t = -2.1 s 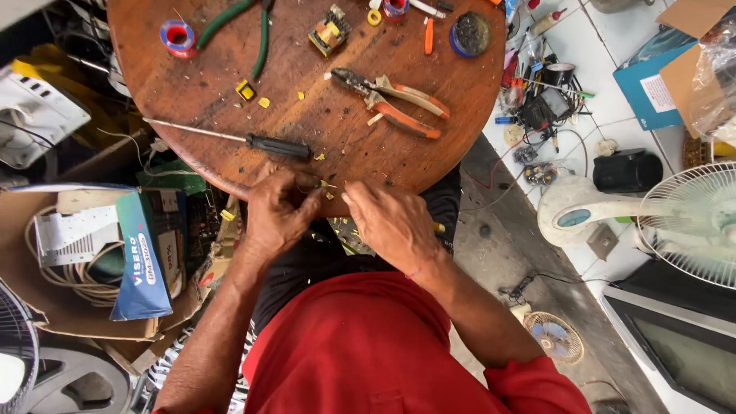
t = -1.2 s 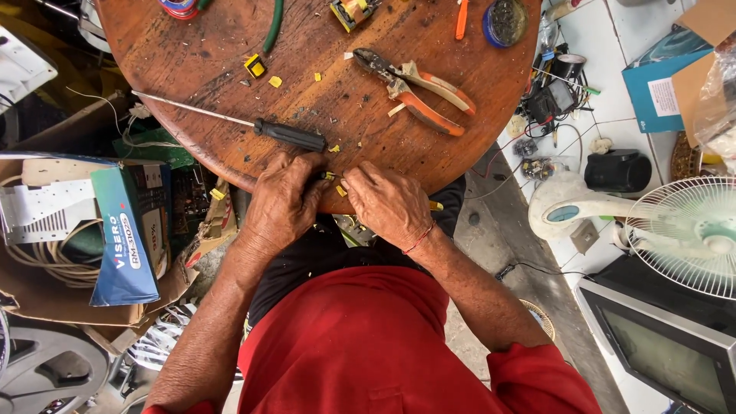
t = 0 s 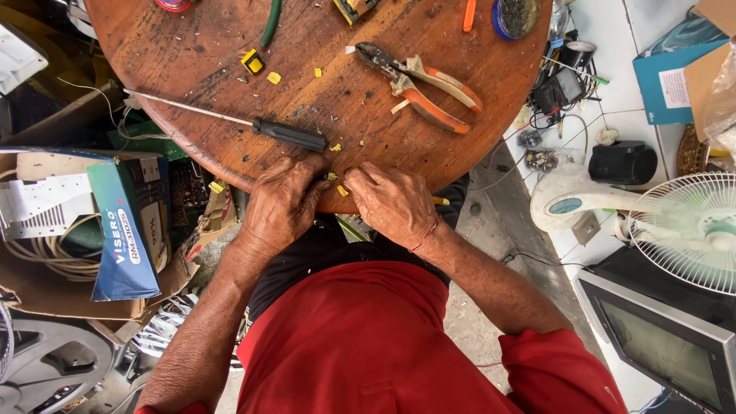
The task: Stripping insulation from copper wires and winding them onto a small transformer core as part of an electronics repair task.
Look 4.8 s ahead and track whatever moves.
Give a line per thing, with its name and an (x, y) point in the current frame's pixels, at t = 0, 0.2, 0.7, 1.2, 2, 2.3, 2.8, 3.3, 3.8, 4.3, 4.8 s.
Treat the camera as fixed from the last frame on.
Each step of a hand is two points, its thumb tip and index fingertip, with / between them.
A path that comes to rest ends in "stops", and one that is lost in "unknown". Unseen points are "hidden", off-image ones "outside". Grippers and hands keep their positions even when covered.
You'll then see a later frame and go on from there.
small transformer core with yellow tape: (329, 177) (328, 176) (329, 177) (328, 177) (328, 176) (329, 176) (327, 176) (353, 190) (387, 216) (388, 232) (399, 236)
yellow utility knife: (392, 190) (396, 191) (393, 189) (392, 189) (393, 188) (394, 191) (395, 191) (386, 205) (421, 243) (409, 248) (417, 239)
left hand: (328, 181)/(326, 162) (326, 180)/(326, 162) (327, 181)/(325, 161) (327, 181)/(325, 161) (328, 180)/(326, 161) (327, 182)/(327, 164) (325, 178)/(324, 161) (349, 203)/(332, 169) (389, 230)/(360, 173) (387, 242)/(352, 199) (402, 247)/(368, 222)
right hand: (354, 185)/(359, 190) (355, 186)/(360, 190) (353, 184)/(360, 189) (352, 182)/(359, 190) (351, 182)/(358, 188) (354, 183)/(360, 191) (356, 181)/(358, 187) (389, 207)/(378, 175) (416, 255)/(400, 212) (410, 258)/(392, 221) (431, 244)/(399, 211)

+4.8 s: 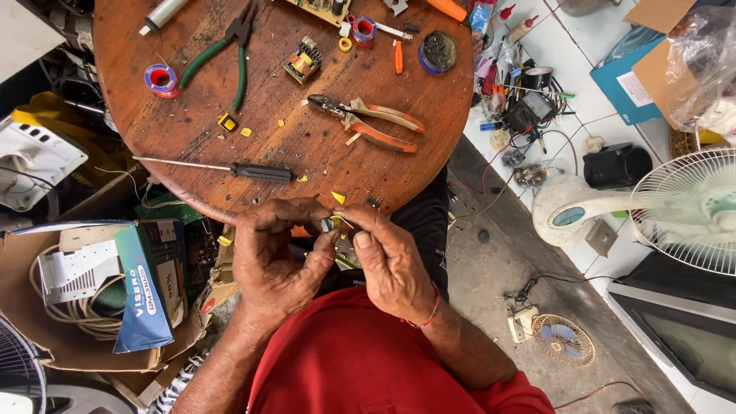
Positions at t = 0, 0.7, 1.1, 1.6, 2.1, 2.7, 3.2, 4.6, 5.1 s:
small transformer core with yellow tape: (329, 223) (331, 214) (338, 216) (333, 197) (320, 206) (322, 219) (333, 217) (339, 216) (339, 211)
yellow utility knife: (351, 228) (359, 223) (363, 217) (351, 216) (386, 200) (364, 236) (373, 224) (395, 213) (390, 227)
strip of yellow insulation tape: hidden (341, 213) (347, 208) (337, 197) (321, 217) (331, 227) (350, 217) (361, 212) (360, 213)
left hand: (336, 234)/(298, 213) (338, 223)/(330, 203) (336, 227)/(335, 187) (341, 210)/(330, 183) (323, 216)/(320, 193) (327, 227)/(320, 205) (336, 226)/(334, 207) (349, 226)/(349, 206) (343, 222)/(345, 199)
right hand: (361, 229)/(333, 207) (372, 226)/(344, 202) (375, 223)/(349, 195) (359, 221)/(338, 193) (400, 211)/(374, 178) (335, 227)/(331, 214) (357, 209)/(346, 208) (372, 212)/(360, 215) (375, 208)/(363, 207)

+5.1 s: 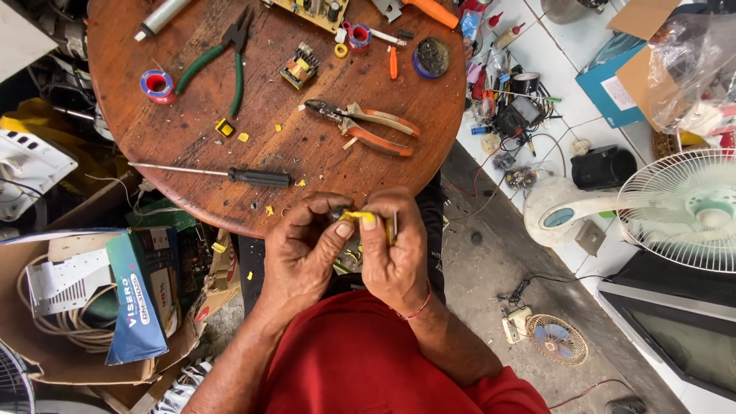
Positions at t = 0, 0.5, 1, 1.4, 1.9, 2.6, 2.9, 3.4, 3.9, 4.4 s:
small transformer core with yellow tape: (339, 214) (347, 209) (346, 214) (335, 208) (328, 201) (329, 210) (332, 216) (331, 219) (328, 220) (328, 228)
yellow utility knife: (391, 229) (396, 236) (418, 223) (418, 217) (390, 163) (352, 228) (352, 232) (354, 231) (346, 241) (342, 242)
strip of yellow insulation tape: (360, 216) (368, 217) (373, 209) (371, 206) (365, 153) (338, 174) stops
left hand: (344, 225)/(345, 202) (341, 216)/(365, 212) (338, 227)/(365, 215) (324, 211)/(345, 193) (322, 212)/(333, 188) (314, 224)/(336, 198) (336, 228)/(333, 204) (326, 226)/(334, 197) (333, 227)/(333, 201) (329, 234)/(327, 212)
right hand: (376, 210)/(364, 210) (380, 215)/(368, 212) (391, 205)/(382, 207) (382, 198)/(391, 192) (384, 151)/(376, 141) (343, 238)/(334, 201) (352, 238)/(336, 205) (366, 236)/(346, 208) (346, 249)/(333, 213) (354, 247)/(330, 212)

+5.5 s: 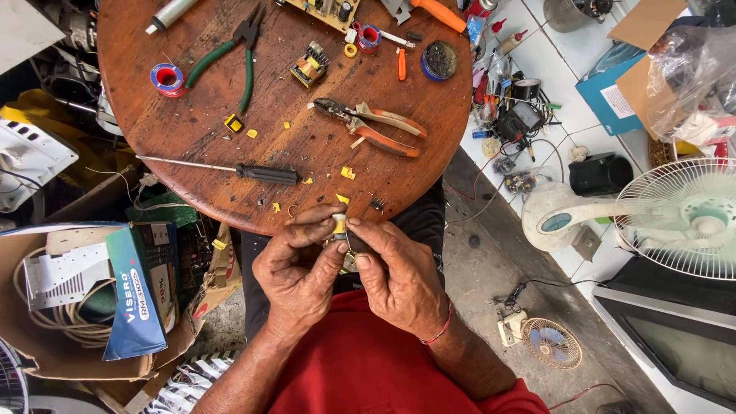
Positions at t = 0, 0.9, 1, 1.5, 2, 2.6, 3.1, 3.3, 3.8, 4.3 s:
left hand: (347, 241)/(334, 225) (347, 245)/(332, 230) (347, 245)/(334, 228) (328, 238)/(330, 219) (338, 227)/(339, 204) (346, 234)/(334, 213) (341, 233)/(335, 208) (333, 229)/(330, 202) (323, 225)/(329, 196) (324, 230)/(338, 205)
right hand: (361, 253)/(347, 219) (361, 254)/(346, 220) (361, 254)/(346, 222) (381, 247)/(360, 218) (366, 252)/(353, 212) (357, 249)/(340, 216) (367, 239)/(350, 213) (358, 243)/(342, 212) (359, 242)/(346, 203) (347, 243)/(325, 213)

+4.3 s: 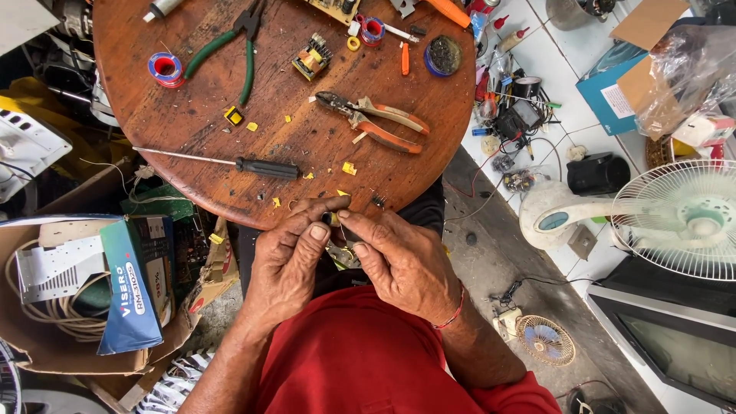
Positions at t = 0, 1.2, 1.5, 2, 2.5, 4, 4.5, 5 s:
small transformer core with yellow tape: (331, 219) (333, 219) (331, 220) (329, 226) (326, 225) (331, 206) (328, 208) (316, 203)
yellow utility knife: (351, 237) (348, 237) (347, 239) (349, 235) (346, 241) (353, 223) (351, 225) (376, 216)
left hand: (327, 226)/(341, 201) (327, 220)/(330, 202) (326, 224)/(325, 206) (321, 227)/(334, 213) (317, 227)/(328, 207) (326, 211)/(322, 196) (326, 219)/(317, 200) (317, 211)/(314, 196)
right hand: (350, 240)/(328, 209) (353, 242)/(335, 212) (357, 243)/(338, 219) (363, 240)/(339, 217) (348, 252)/(335, 213) (354, 230)/(340, 194) (356, 232)/(339, 205) (338, 209)/(335, 211)

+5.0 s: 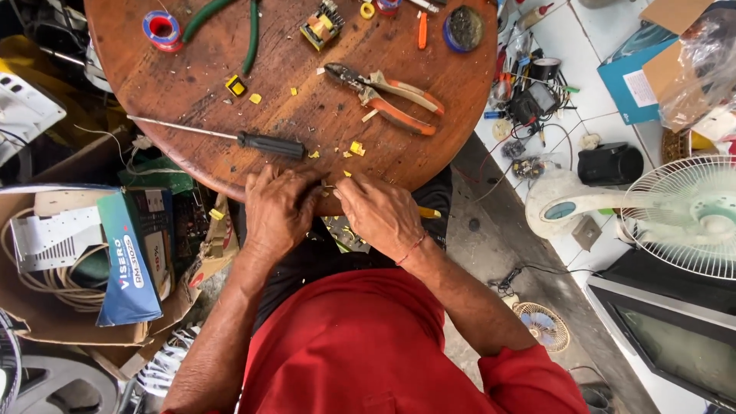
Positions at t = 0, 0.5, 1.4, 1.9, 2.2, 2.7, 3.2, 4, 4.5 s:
small transformer core with yellow tape: (322, 184) (318, 184) (313, 184) (316, 182) (320, 178) (332, 182) (333, 191) (338, 197) (336, 202)
yellow utility knife: (385, 200) (380, 198) (376, 196) (379, 194) (359, 192) (356, 200) (361, 207) (356, 213) (357, 221)
left hand: (323, 192)/(321, 176) (316, 194)/(311, 172) (317, 193)/(310, 190) (313, 188)/(310, 166) (321, 189)/(302, 165) (330, 195)/(315, 173) (333, 199)/(325, 189) (339, 206)/(331, 195) (338, 210)/(330, 197)
right hand: (345, 192)/(342, 193) (334, 194)/(339, 196) (334, 187)/(336, 190) (348, 190)/(342, 192) (355, 201)/(359, 186) (354, 214)/(352, 178) (352, 219)/(349, 178) (351, 221)/(341, 190) (353, 228)/(345, 195)

